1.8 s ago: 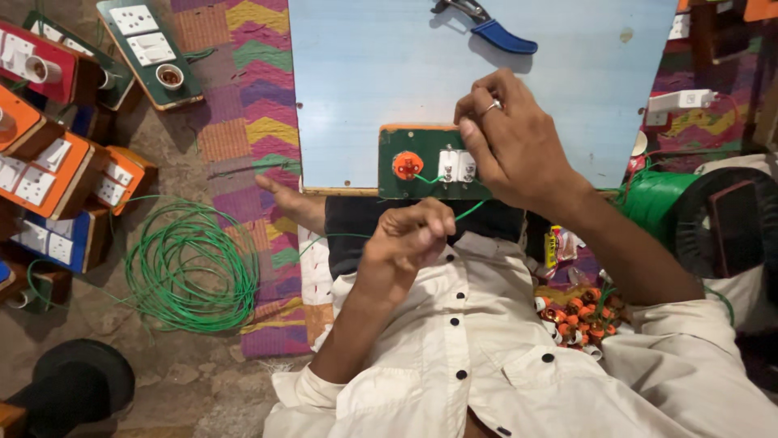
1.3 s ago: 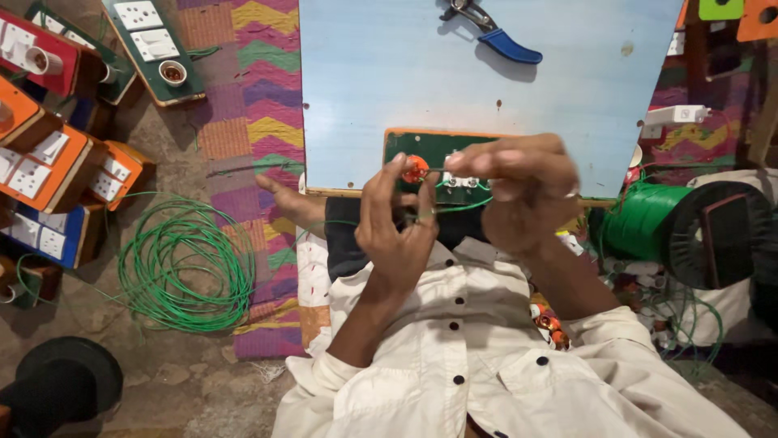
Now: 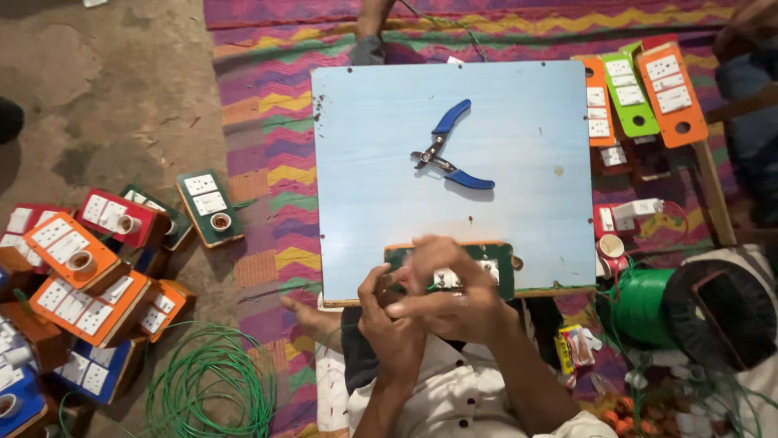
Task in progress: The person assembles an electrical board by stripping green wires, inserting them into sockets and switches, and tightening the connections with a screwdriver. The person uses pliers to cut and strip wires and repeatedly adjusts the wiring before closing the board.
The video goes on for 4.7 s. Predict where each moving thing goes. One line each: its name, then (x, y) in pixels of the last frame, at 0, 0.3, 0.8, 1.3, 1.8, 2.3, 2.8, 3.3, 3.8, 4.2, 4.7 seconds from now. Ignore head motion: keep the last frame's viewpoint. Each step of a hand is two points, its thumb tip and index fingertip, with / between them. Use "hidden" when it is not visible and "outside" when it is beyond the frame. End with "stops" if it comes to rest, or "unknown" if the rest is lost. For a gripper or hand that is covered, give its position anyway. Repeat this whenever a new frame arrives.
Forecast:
yellow-handled screwdriver: hidden (511, 250) (467, 315) (475, 291) (466, 289) (464, 289) (446, 296) hidden hidden hidden hidden
length of green wire: hidden (451, 299) (446, 304) (434, 277) (430, 280) (428, 278) (422, 279) (451, 286) (440, 321) (439, 300) (438, 276)
left hand: (425, 287)/(385, 266) (427, 303)/(425, 292) (429, 308)/(429, 299) (404, 286)/(386, 270) (414, 289)/(396, 263) (414, 288)/(396, 264) (411, 287)/(400, 271) (429, 294)/(399, 276) (423, 280)/(388, 269) (420, 279)/(400, 260) (420, 285)/(403, 262)
right hand: (409, 307)/(401, 301) (519, 261)/(500, 237) (439, 329)/(431, 298) (444, 285)/(448, 271) (441, 284)/(441, 268) (438, 282)/(438, 264) (444, 289)/(430, 266) (453, 269)/(454, 218) (444, 277)/(445, 268) (439, 296)/(422, 297) (414, 306)/(398, 294)

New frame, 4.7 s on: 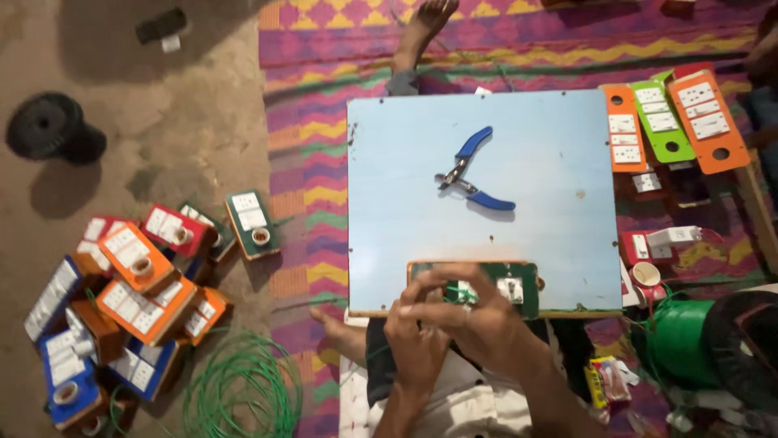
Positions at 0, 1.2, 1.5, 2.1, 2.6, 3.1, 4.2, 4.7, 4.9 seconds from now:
yellow-handled screwdriver: hidden (427, 308) (429, 309) (434, 310) (438, 312) hidden (512, 276) stops
length of green wire: (459, 292) (454, 290) (487, 310) hidden hidden (413, 346) (478, 313) (479, 330) (476, 330)
left hand: (441, 300)/(426, 276) (443, 300)/(423, 287) (453, 296)/(436, 292) (441, 304)/(415, 302) (433, 310)/(432, 296) (413, 306)/(440, 299) (443, 301)/(431, 286) (465, 306)/(464, 296) (467, 305)/(460, 298)
right hand: (433, 317)/(417, 303) (432, 315)/(428, 290) (517, 220)/(512, 188) (434, 325)/(419, 303) (436, 318)/(434, 293) (428, 323)/(440, 298) (499, 267)/(504, 266) stops

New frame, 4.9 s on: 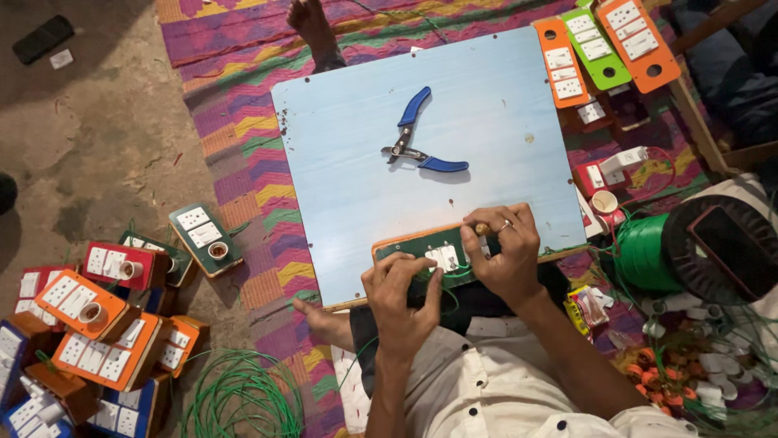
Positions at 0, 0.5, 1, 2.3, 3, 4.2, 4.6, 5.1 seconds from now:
yellow-handled screwdriver: (481, 230) (477, 257) (486, 249) (406, 211) (393, 232) stops
blue-handled wire stripper pliers: (418, 139) (418, 139) (418, 139) (418, 139) (473, 142) (493, 330) (481, 273) (485, 279)
length of green wire: (453, 296) (451, 288) (450, 304) (382, 221) (424, 219) (400, 351) (429, 233) (466, 250)
left hand: (440, 273)/(432, 267) (441, 274)/(431, 271) (437, 282)/(433, 265) (433, 279)/(426, 263) (450, 275)/(424, 260) (400, 249)/(400, 231) (405, 260)/(413, 252) (450, 269)/(444, 260)
right hand: (466, 228)/(469, 223) (457, 274)/(467, 257) (465, 272)/(464, 248) (398, 192)/(377, 183) (469, 152)/(471, 116) (484, 347)/(478, 319) (466, 290)/(457, 247) (462, 285)/(476, 258)

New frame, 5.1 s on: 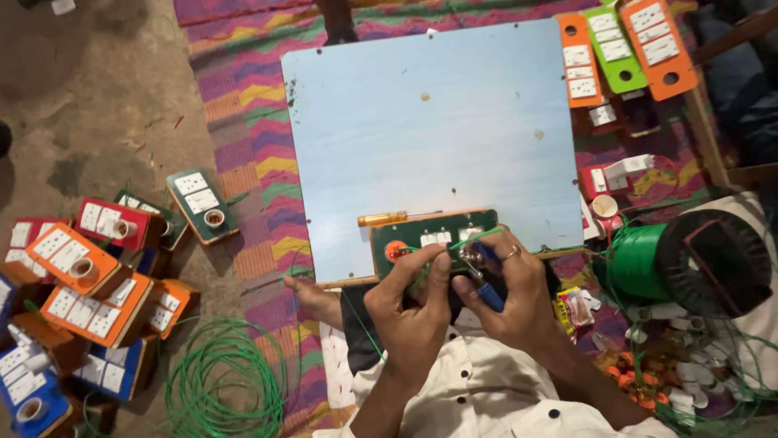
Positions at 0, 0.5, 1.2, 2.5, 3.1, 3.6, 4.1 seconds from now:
blue-handled wire stripper pliers: (478, 273) (471, 275) (470, 298) (436, 138) stops
length of green wire: (462, 242) (444, 248) (426, 271) (439, 268) (432, 266) (428, 279) (439, 272)
left hand: (445, 260)/(439, 250) (445, 285)/(426, 261) (438, 274)/(406, 300) (466, 282)/(464, 264) (470, 278)/(464, 275) (459, 293)/(425, 309) (488, 297)/(496, 290)
right hand: (455, 276)/(471, 250) (466, 284)/(477, 246) (456, 324)/(446, 295) (513, 252)/(494, 250) (483, 254)/(490, 250) (573, 180)/(573, 158) (509, 255)/(527, 251)

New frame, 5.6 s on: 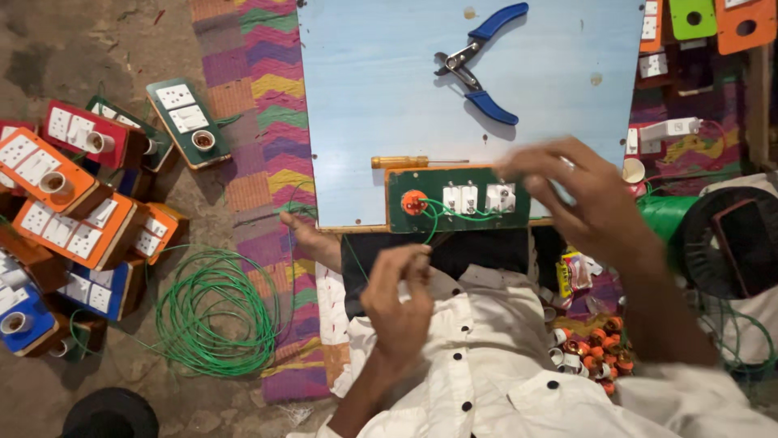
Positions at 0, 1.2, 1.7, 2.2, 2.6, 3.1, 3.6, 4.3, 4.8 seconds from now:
yellow-handled screwdriver: (412, 162) (521, 208) (507, 212) (492, 216) (495, 225) (509, 214) (538, 163) stops
length of green wire: (432, 231) (435, 210) (469, 213) (468, 215) (487, 216) (459, 212) (469, 206) (462, 196) (468, 205)
left hand: (421, 254)/(422, 248) (480, 211)/(462, 205) (477, 209)/(464, 206) (477, 210)/(461, 211) (478, 208)/(459, 220) (477, 203)/(457, 210) (466, 193)/(446, 192) (448, 179)/(430, 189) (454, 189)/(438, 198)
right hand: (524, 184)/(514, 175) (510, 219)/(548, 213) (506, 250)/(502, 239) (527, 244)/(529, 231) (506, 245)/(513, 233) (527, 238)/(529, 223) (524, 158)/(531, 137) (512, 148)/(520, 130) (511, 152)/(519, 134)

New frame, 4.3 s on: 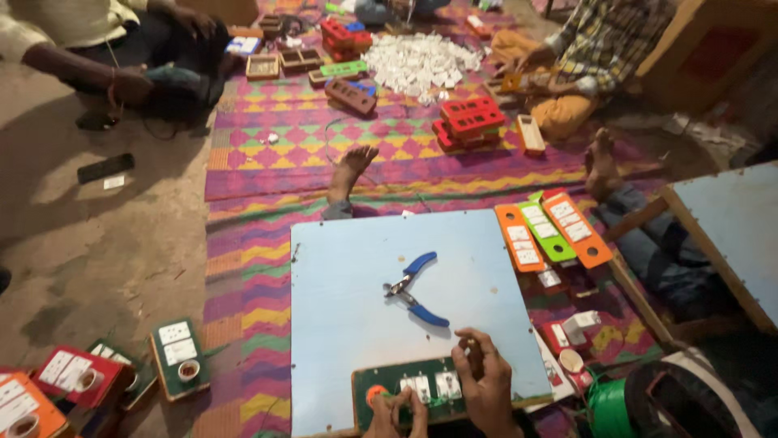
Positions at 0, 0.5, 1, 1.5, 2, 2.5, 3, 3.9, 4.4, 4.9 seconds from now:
yellow-handled screwdriver: (473, 353) (471, 357) (490, 369) (450, 412) (484, 409) (479, 421) (450, 411) (441, 390) (466, 401) (455, 403)
length of green wire: (428, 400) (431, 404) (433, 405) (403, 408) (399, 420) (400, 424) (401, 416) (422, 413) (427, 409) (405, 412)
left hand: (413, 385)/(398, 396) (417, 389)/(403, 400) (423, 387)/(403, 400) (411, 417)/(405, 407) (375, 422)/(373, 401) (379, 419)/(378, 403) (394, 411)/(385, 405) (412, 417)/(406, 408) (412, 414)/(408, 396) (435, 404)/(426, 389)
right hand: (457, 349)/(459, 334) (456, 351)/(458, 336) (463, 367)/(469, 351) (425, 407)/(428, 395) (448, 393)/(456, 388) (443, 408)/(450, 402) (428, 408)/(423, 385) (436, 405)/(427, 372) (470, 405)/(490, 393) (457, 406)/(486, 396)

